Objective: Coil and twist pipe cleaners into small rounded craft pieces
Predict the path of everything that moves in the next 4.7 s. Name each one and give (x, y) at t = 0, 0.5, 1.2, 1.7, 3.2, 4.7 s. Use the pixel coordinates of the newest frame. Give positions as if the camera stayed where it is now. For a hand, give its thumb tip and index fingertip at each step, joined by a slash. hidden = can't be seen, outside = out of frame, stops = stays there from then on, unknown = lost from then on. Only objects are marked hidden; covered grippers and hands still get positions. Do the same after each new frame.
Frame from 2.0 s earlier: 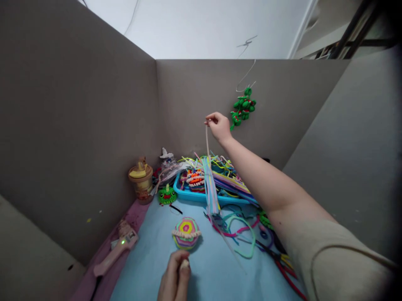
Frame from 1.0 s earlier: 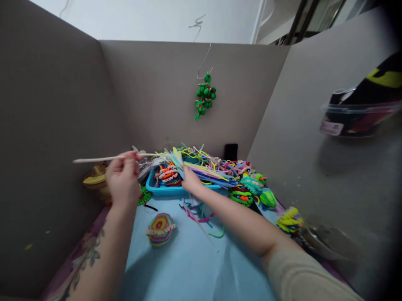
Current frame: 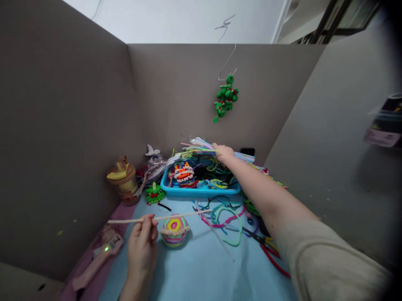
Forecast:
cream pipe cleaner: (160, 217) (159, 227) (168, 280) (182, 265) outside (232, 213)
bundle of pastel pipe cleaners: (220, 151) (207, 169) (221, 178) stops
thin pale blue rod: (225, 247) (225, 247) hidden hidden (221, 220) (238, 226)
left hand: (151, 218)/(154, 216) (168, 229)/(172, 225) outside/(155, 277) outside/(160, 288) outside (190, 282)/(194, 265)
right hand: (214, 156)/(213, 149) (214, 175)/(209, 166) (231, 279)/(222, 275) (232, 277)/(223, 273) (224, 227)/(226, 212) (229, 228)/(231, 238)

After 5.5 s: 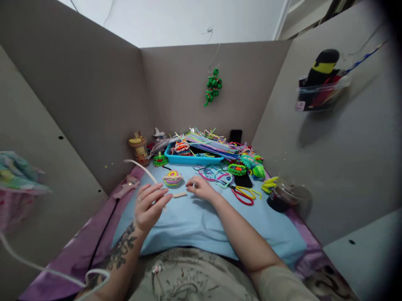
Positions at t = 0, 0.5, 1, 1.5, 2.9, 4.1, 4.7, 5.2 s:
cream pipe cleaner: (153, 178) (157, 181) (156, 187) (156, 189) (158, 191) (160, 191) (159, 193) (159, 198)
thin pale blue rod: (194, 186) (195, 171) (186, 178) (181, 183) (181, 183) (182, 184) (182, 182) (187, 170)
left hand: (163, 198)/(173, 197) (181, 196)/(188, 195) (177, 182)/(180, 181) (180, 185)/(180, 184) (180, 185)/(181, 185) (181, 186)/(182, 186) (181, 187)/(182, 186) (183, 191)/(185, 184)
right hand: (186, 188)/(186, 186) (195, 178)/(196, 177) (190, 182)/(185, 179) (185, 187)/(183, 186) (184, 186)/(180, 186) (184, 184)/(183, 186) (184, 183)/(181, 184) (195, 176)/(191, 176)

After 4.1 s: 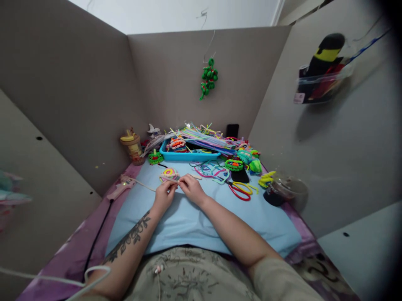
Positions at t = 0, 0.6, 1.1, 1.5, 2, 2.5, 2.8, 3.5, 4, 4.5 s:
cream pipe cleaner: (155, 191) (154, 193) (154, 197) (152, 201) (149, 201) (146, 201) (147, 204) stops
thin pale blue rod: (177, 182) (178, 180) (182, 168) (181, 168) (173, 179) stops
right hand: (180, 183)/(179, 185) (180, 182)/(177, 182) (190, 174)/(187, 174) (189, 174)/(186, 174) (180, 183)/(176, 183) (178, 182)/(174, 182) (178, 182)/(175, 181) (176, 186)/(174, 183) (176, 184)/(176, 186) (177, 184)/(178, 185)

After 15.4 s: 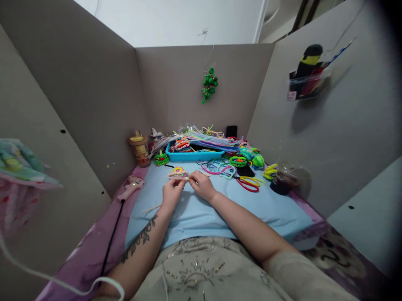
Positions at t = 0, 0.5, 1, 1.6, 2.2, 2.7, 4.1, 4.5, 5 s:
cream pipe cleaner: (163, 202) (164, 202) (164, 202) (169, 191) (178, 183) (182, 180) (184, 180) (187, 175) (188, 177)

